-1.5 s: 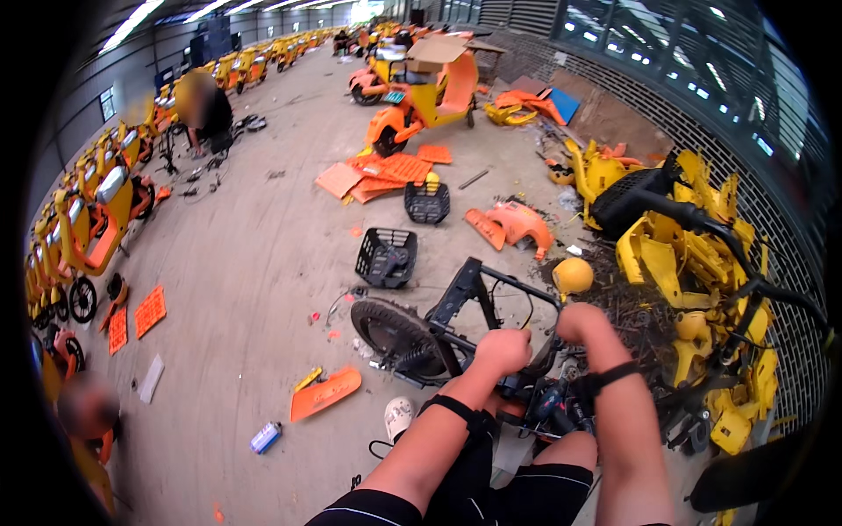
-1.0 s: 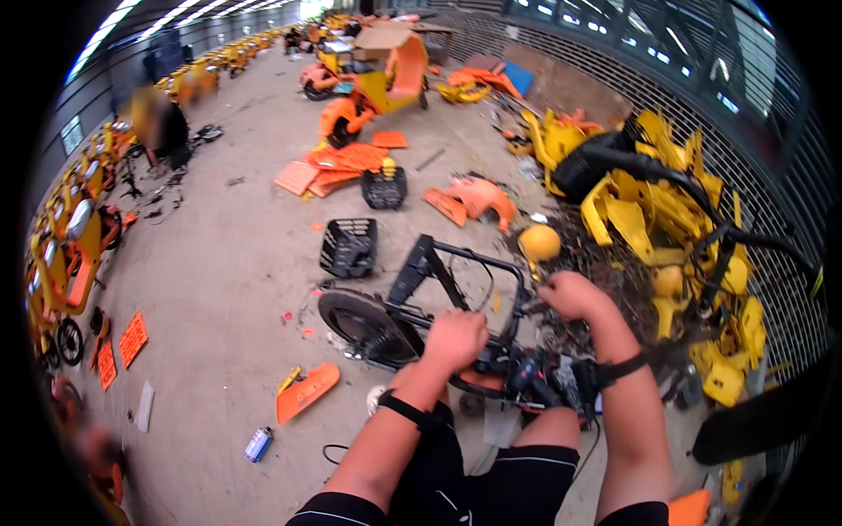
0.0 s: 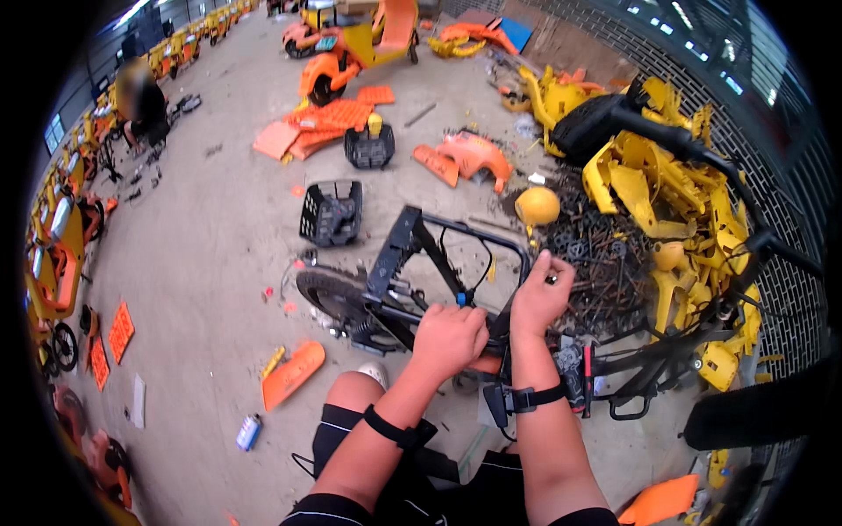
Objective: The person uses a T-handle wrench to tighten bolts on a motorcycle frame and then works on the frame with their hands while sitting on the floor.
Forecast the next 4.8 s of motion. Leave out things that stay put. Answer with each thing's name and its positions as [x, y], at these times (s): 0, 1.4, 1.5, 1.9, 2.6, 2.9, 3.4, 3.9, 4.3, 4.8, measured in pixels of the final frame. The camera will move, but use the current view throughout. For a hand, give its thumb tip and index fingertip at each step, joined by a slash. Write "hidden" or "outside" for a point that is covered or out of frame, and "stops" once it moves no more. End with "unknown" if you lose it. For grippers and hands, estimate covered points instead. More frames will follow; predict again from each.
short chrome socket: [551, 279] [553, 294] [625, 270] [554, 380] [552, 385] [548, 388] hidden hidden hidden hidden
left hand: [479, 325]/[480, 317] [474, 329]/[475, 324] [473, 327]/[474, 322] [476, 324]/[478, 317] [470, 313]/[460, 308] [461, 306]/[459, 296] [467, 295]/[463, 292] stops
right hand: [546, 254]/[548, 262] [578, 268]/[576, 264] [666, 261]/[662, 255] [564, 362]/[564, 348] [548, 379]/[547, 376] [543, 390]/[549, 381] [584, 375]/[591, 367] [506, 391]/[508, 385] [510, 396]/[511, 392] [522, 394]/[528, 397]

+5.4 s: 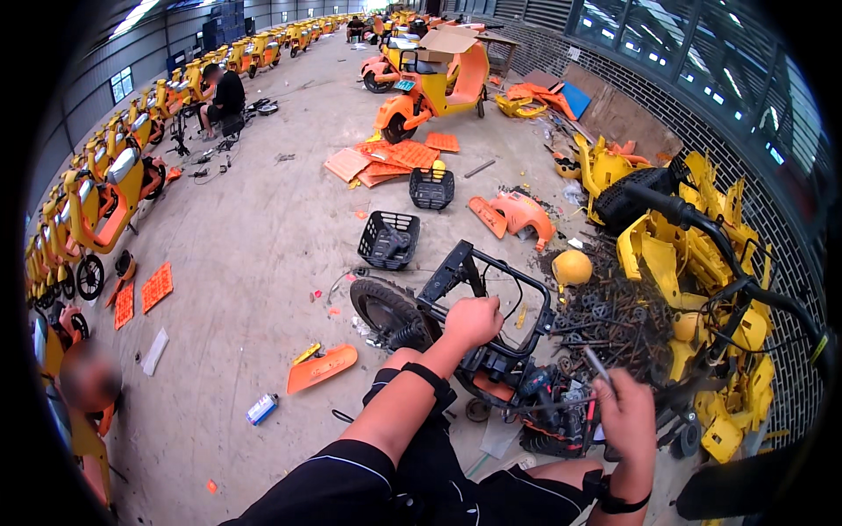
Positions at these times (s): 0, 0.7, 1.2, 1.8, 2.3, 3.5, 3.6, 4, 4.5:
T-handle wrench: [588, 392] [496, 240] [484, 226] [465, 213] [431, 151] [479, 226] [482, 236] [480, 220] [456, 216]
left hand: [495, 313]/[491, 312] [423, 333]/[412, 315] [420, 332]/[420, 322] [430, 332]/[430, 324] [439, 344]/[440, 337] [451, 238]/[440, 213] [468, 246]/[456, 218] [475, 245]/[476, 237] [457, 242]/[465, 242]
right hand: [599, 384]/[605, 386] [510, 208]/[520, 212] [487, 196]/[498, 196] [473, 181]/[478, 182] [451, 164]/[454, 161] [502, 181]/[515, 165] [516, 190]/[534, 168] [494, 195]/[492, 169] [456, 188]/[466, 179]

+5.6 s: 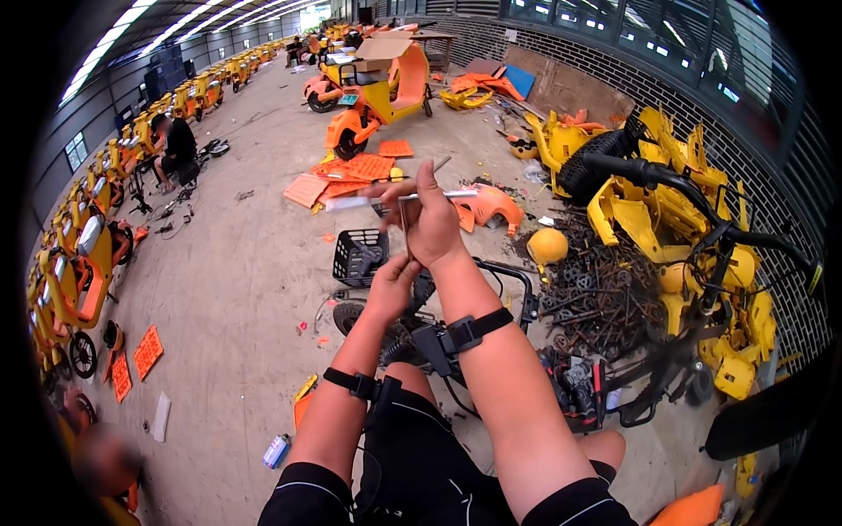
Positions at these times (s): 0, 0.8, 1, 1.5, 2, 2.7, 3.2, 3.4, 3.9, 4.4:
T-handle wrench: [404, 217] [408, 186] [405, 187] [384, 193] [378, 201] [375, 166] [396, 217] [393, 222] [407, 208] [373, 198]
left hand: [417, 264]/[423, 257] [411, 244]/[413, 241] [416, 248]/[414, 245] [408, 257]/[411, 252] [406, 263]/[408, 255] [419, 267]/[416, 261] [422, 272]/[426, 272] stops
right hand: [429, 163]/[385, 192] [402, 213]/[412, 212] [400, 220]/[404, 224] [385, 231]/[395, 215] [385, 235]/[387, 230] [391, 182]/[402, 140] [364, 179]/[377, 183] [363, 190]/[362, 201] [380, 212]/[408, 204] [372, 202]/[387, 196]

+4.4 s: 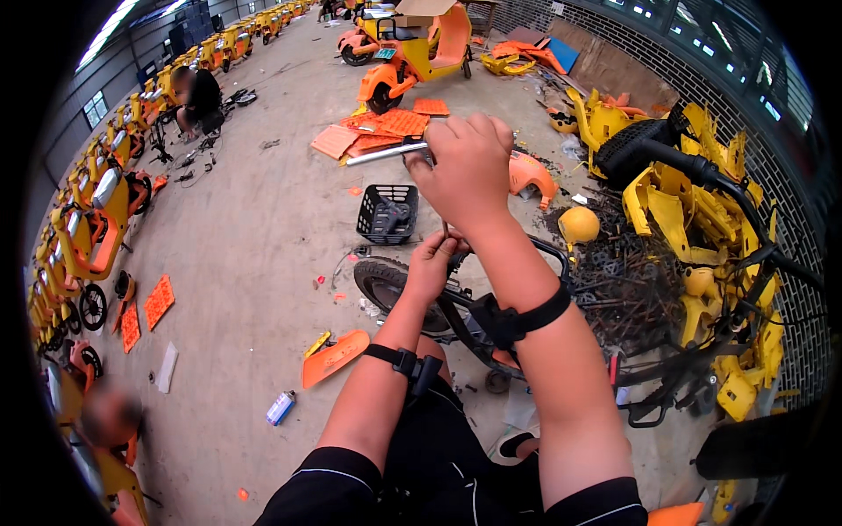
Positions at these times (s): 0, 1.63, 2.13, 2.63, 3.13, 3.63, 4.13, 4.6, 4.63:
T-handle wrench: [414, 151] [472, 164] [431, 153] [453, 174] [459, 172] [431, 161] [426, 161] [415, 171] [416, 174]
right hand: [416, 155]/[435, 149] [444, 179]/[489, 154] [433, 138]/[452, 146] [421, 139]/[452, 146] [450, 97]/[441, 109] [460, 91]/[441, 125] [438, 107]/[408, 125] [507, 249]/[501, 255] [505, 251]/[499, 256]

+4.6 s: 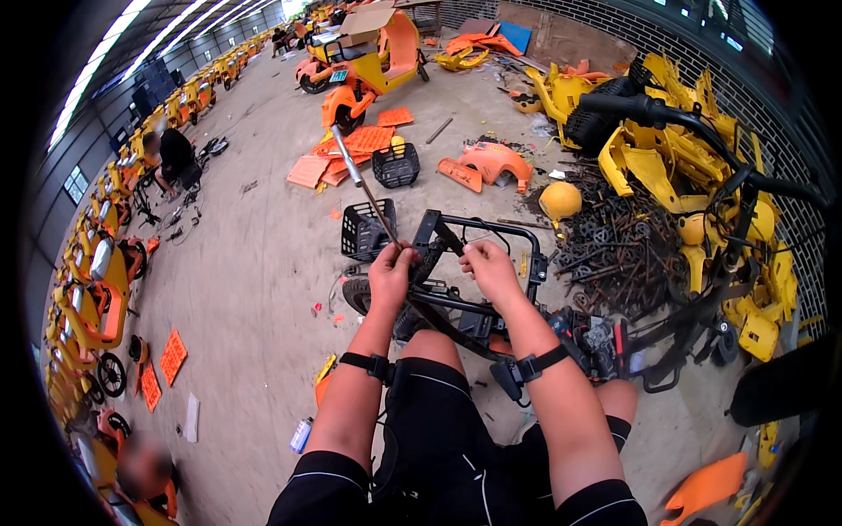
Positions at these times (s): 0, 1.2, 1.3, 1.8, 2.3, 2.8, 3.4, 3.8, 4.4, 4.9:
T-handle wrench: [366, 188] [401, 183] [390, 189] [426, 190] [406, 184] [364, 174] [360, 175] [363, 178] [382, 180] [388, 169]
right hand: [465, 243]/[462, 249] [396, 229]/[399, 223] [393, 231]/[399, 221] [408, 226]/[408, 221] [452, 227]/[445, 239] [428, 242]/[420, 262] stops

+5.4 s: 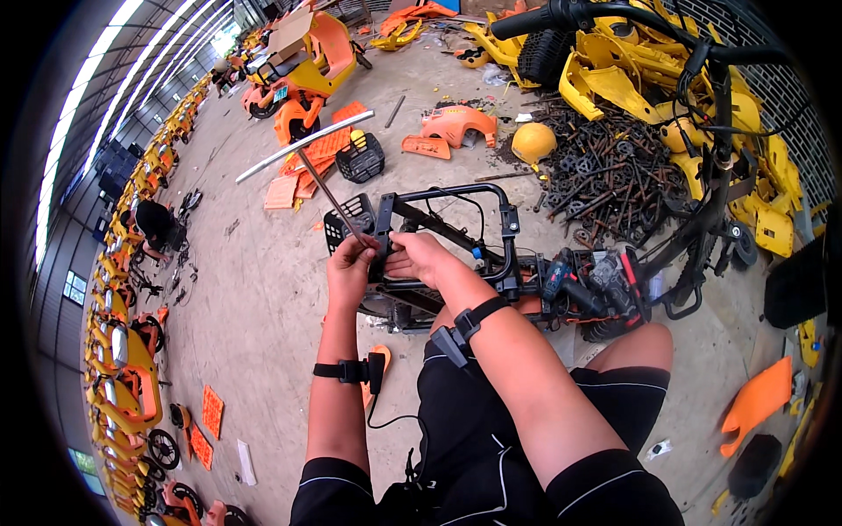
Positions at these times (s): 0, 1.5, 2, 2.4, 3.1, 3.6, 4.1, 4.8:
T-handle wrench: [320, 180] [306, 219] [332, 191] [349, 166] [311, 199] [324, 191] [307, 202] [313, 188]
left hand: [373, 251]/[372, 241] [382, 248]/[378, 237] [382, 247]/[376, 247] [358, 156]/[317, 108] [309, 141]/[320, 96] [304, 126]/[316, 130] [274, 177]/[288, 147] [347, 219]/[351, 215]

